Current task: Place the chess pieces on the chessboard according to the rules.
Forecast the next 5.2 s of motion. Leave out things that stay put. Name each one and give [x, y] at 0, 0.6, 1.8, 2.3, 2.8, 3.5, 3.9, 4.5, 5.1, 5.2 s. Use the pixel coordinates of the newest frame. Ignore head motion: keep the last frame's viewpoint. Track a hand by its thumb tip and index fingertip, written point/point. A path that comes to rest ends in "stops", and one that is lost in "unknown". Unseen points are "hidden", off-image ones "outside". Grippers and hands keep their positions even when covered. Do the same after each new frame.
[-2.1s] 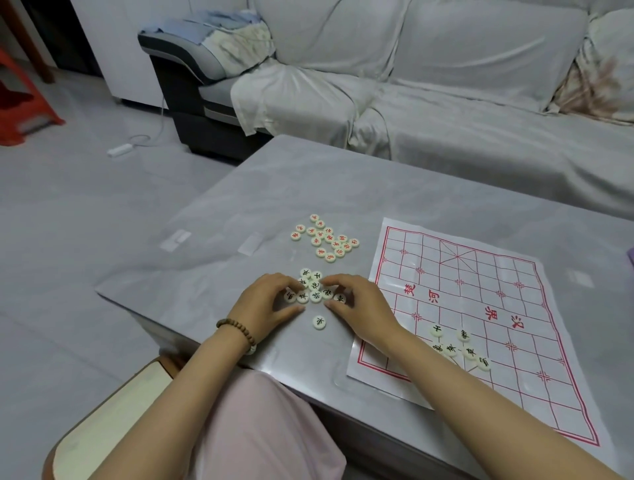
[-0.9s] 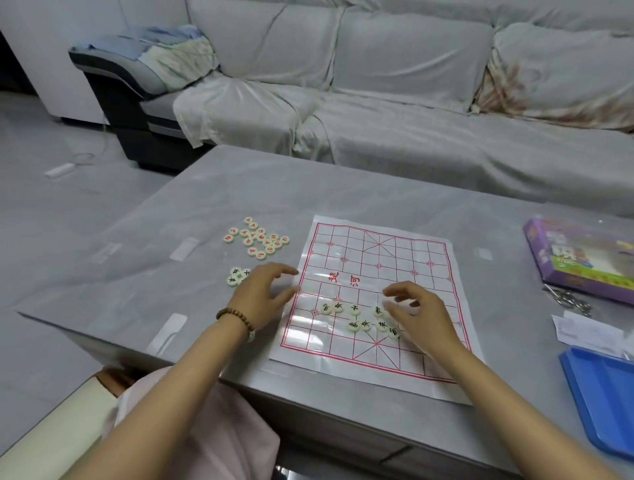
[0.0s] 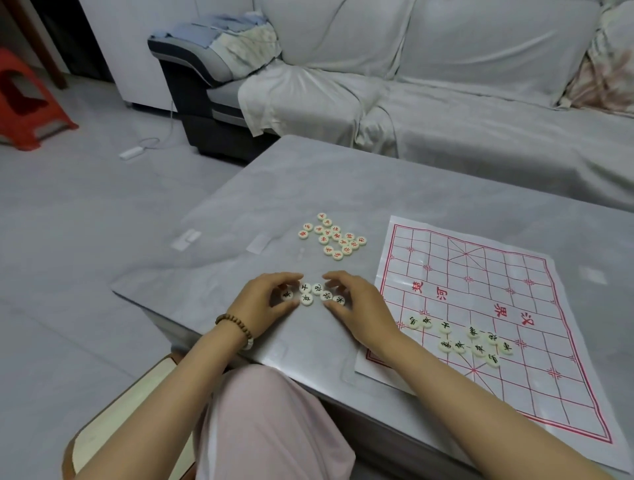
black-lettered chess piece: hidden [305, 301] [402, 339] hidden hidden hidden hidden [418, 337] stops
black-lettered chess piece: hidden [317, 299] [416, 342] [431, 339] hidden hidden hidden [433, 340] stops
black-lettered chess piece: hidden [330, 301] [448, 354] [472, 356] [477, 360] [485, 366] stops
black cannon chess piece: hidden [343, 304] [474, 368] [499, 370] [497, 369] [495, 368] [499, 368] [506, 366] hidden hidden
black advisor chess piece: hidden hidden [333, 297] [333, 297] [330, 299] [316, 295] [386, 306] [400, 330] stops
black chariot chess piece: hidden hidden [336, 285] [336, 285] [331, 288] [325, 291] [421, 313] [506, 345] stops
left hand: [299, 299]/[304, 273] [314, 306]/[319, 287] [420, 348]/[425, 330] [435, 343]/[434, 326] [331, 302]/[334, 280] [320, 299]/[318, 277] [393, 312]/[394, 289] [408, 334]/[411, 313] [337, 271]/[321, 243] [337, 264]/[323, 238]
right hand: [324, 301]/[322, 276] [329, 306]/[325, 289] [448, 365]/[449, 347] [473, 370]/[473, 351] [368, 310]/[365, 293] [326, 293]/[325, 279] [417, 316]/[422, 308] [505, 375]/[509, 363] [373, 278]/[372, 253] [364, 258]/[365, 236]

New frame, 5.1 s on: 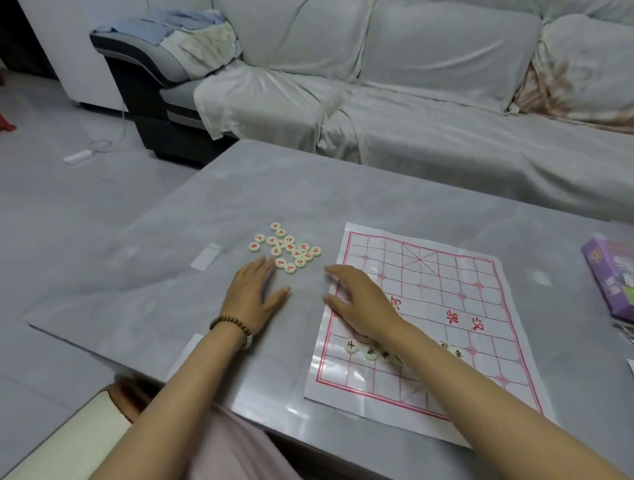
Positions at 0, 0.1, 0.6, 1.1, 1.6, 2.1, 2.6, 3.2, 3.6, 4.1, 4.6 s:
red-lettered chess piece: hidden hidden [281, 268] [291, 270] [396, 262] stops
red-lettered chess piece: hidden hidden [292, 269] [302, 268] [406, 266] stops
red-lettered chess piece: hidden hidden [308, 258] [327, 255] [425, 268] stops
red-lettered chess piece: hidden hidden hidden hidden hidden hidden [263, 255] [251, 273] [278, 266] [328, 265] [374, 265]
red-lettered chess piece: hidden hidden hidden hidden hidden hidden hidden [263, 270] [290, 265] [380, 263] [381, 264]
red-lettered chess piece: hidden hidden hidden hidden hidden hidden [290, 259] [292, 264] [323, 264] [451, 278] [448, 278]
red-lettered chess piece: hidden hidden hidden hidden hidden hidden [299, 263] [301, 267] [334, 265] hidden hidden
left hand: [288, 285]/[272, 256] [289, 277]/[275, 250] [296, 270]/[292, 259] [304, 269]/[298, 260] [413, 263]/[406, 253] [282, 237]/[263, 218] [270, 265]/[270, 245] [268, 272]/[269, 259] [294, 267]/[295, 252] [385, 263]/[384, 244] [370, 269]/[364, 247]
right hand: [325, 292]/[325, 265] [317, 270]/[318, 246] [305, 260]/[302, 250] [327, 256]/[324, 251] [425, 269]/[423, 259] [335, 268]/[341, 240] [296, 265]/[293, 253] [292, 268]/[285, 253] [322, 266]/[318, 257] [444, 282]/[444, 272] [451, 279]/[448, 272]

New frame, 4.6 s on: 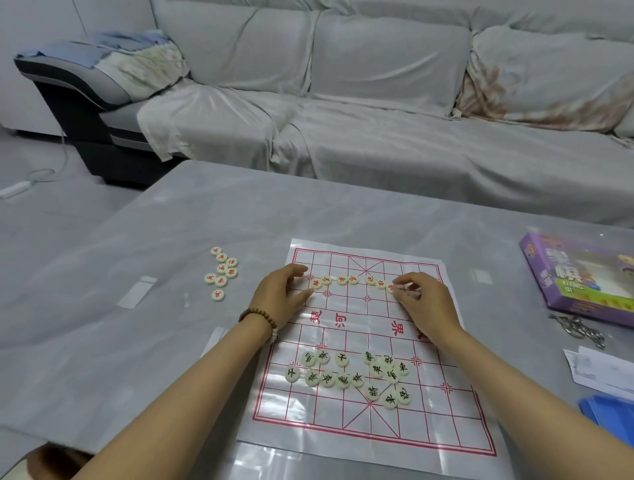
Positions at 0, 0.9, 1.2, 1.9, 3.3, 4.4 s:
red-lettered chess piece: hidden hidden [196, 312] [232, 298] hidden hidden
red-lettered chess piece: hidden hidden [237, 292] [296, 289] hidden hidden
left hand: [313, 287]/[307, 265] [212, 298]/[219, 270] [201, 314]/[206, 295] [242, 300]/[245, 287] [227, 283]/[215, 278] [219, 281]/[216, 276]
right hand: [396, 289]/[393, 281] [239, 274]/[230, 258] [234, 295]/[228, 280] [289, 289]/[284, 285] [234, 268]/[224, 262] [226, 276]/[219, 270]

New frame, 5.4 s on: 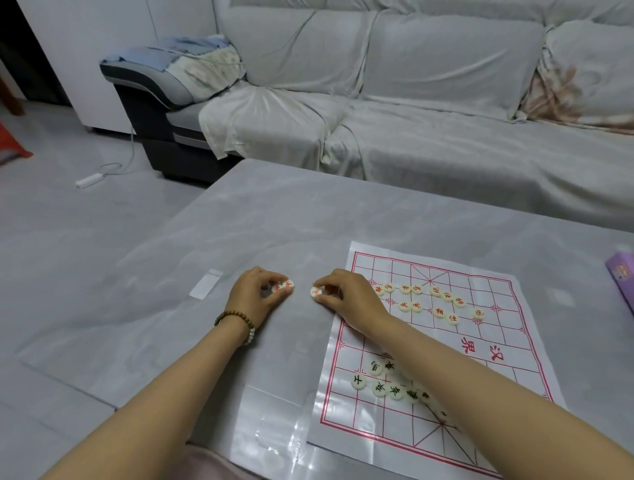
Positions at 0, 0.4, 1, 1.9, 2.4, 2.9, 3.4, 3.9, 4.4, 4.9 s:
black cannon chess piece: hidden [477, 424] [477, 424] [477, 424] [477, 424] [477, 424] [477, 424] [477, 424] [477, 424] [523, 447]
black soldier chess piece: hidden [448, 390] [448, 390] [448, 390] [448, 390] [444, 392] [549, 417] [552, 413] stops
red-lettered chess piece: [278, 288] hidden hidden [409, 278] stops
red-lettered chess piece: [287, 285] [364, 266] [408, 278] [424, 282] stops
red-lettered chess piece: [316, 292] [403, 271] [460, 287] [475, 296] stops
red-lettered chess piece: [326, 291] hidden hidden [495, 308] stops
left hand: [292, 286]/[288, 280] [370, 266]/[365, 256] [414, 271]/[408, 261] [416, 397]/[379, 323] [418, 408]/[382, 332] [423, 419]/[384, 335] [458, 430]/[421, 351] [459, 429]/[423, 352] [463, 444]/[429, 364] [476, 443]/[450, 384]
right hand: [314, 292]/[312, 283] [400, 275]/[398, 262] [465, 287]/[464, 275] [504, 402]/[507, 360] [474, 410]/[468, 386] [438, 396]/[439, 378] [540, 420]/[550, 407] [546, 413]/[552, 402] [509, 430]/[512, 413] [510, 450]/[514, 436]

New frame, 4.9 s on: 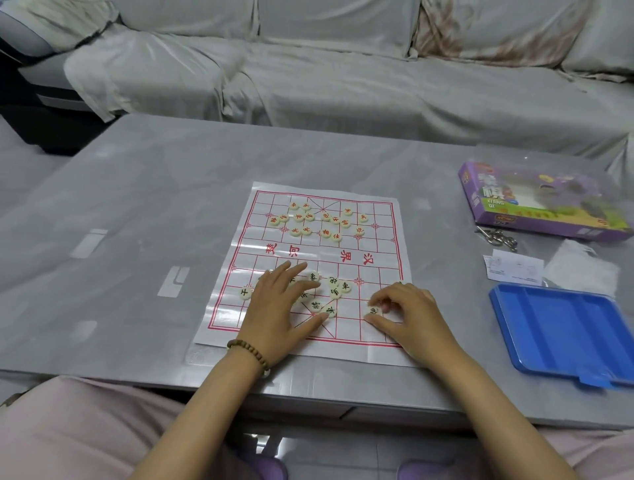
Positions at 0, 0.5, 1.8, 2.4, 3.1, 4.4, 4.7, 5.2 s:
black cannon chess piece: [374, 312] [384, 308] hidden [383, 302] stops
black chariot chess piece: [346, 287] [346, 287] [346, 287] [346, 287] [346, 287] [355, 283] [405, 319] [415, 346]
black soldier chess piece: hidden hidden [304, 296] [367, 263] [365, 280] hidden [360, 281] [360, 281]
left hand: [329, 312]/[321, 280] [332, 312]/[315, 263] [306, 318]/[285, 264] [308, 314]/[290, 260] [319, 303]/[305, 262] [321, 302]/[306, 262] [360, 317]/[349, 266] [372, 338]/[363, 292]
right hand: [363, 316]/[367, 306] [383, 314]/[384, 300] [303, 292]/[305, 279] [358, 263]/[367, 257] [360, 281]/[364, 270] [351, 284]/[351, 272] [402, 326]/[402, 312] [413, 353]/[413, 339]

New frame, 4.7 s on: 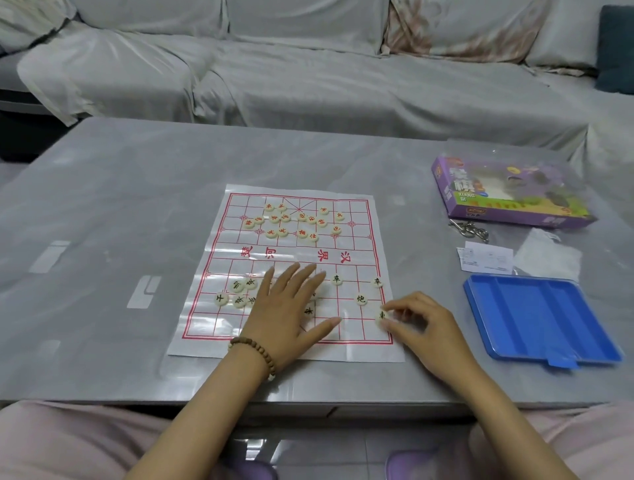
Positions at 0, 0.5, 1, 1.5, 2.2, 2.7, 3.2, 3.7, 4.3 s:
black horse chess piece: [312, 293] [312, 293] [312, 293] [312, 293] [323, 302] [359, 329] [364, 336] [366, 340] [367, 342]
black chariot chess piece: [382, 316] [393, 342] [392, 342] hidden hidden hidden [391, 342] stops
left hand: [336, 317]/[326, 266] [350, 336]/[341, 291] [353, 337]/[342, 291] [301, 320]/[282, 275] [300, 319]/[285, 275] [305, 321]/[294, 278] [324, 332]/[311, 287] [322, 332]/[311, 287] [310, 321]/[295, 273]
right hand: [380, 323]/[379, 309] [391, 349]/[390, 335] [389, 349]/[388, 331] [340, 306]/[331, 285] [322, 304]/[323, 282] [355, 328]/[342, 313] [360, 335]/[360, 319] [362, 341]/[363, 327] [362, 325]/[359, 307]

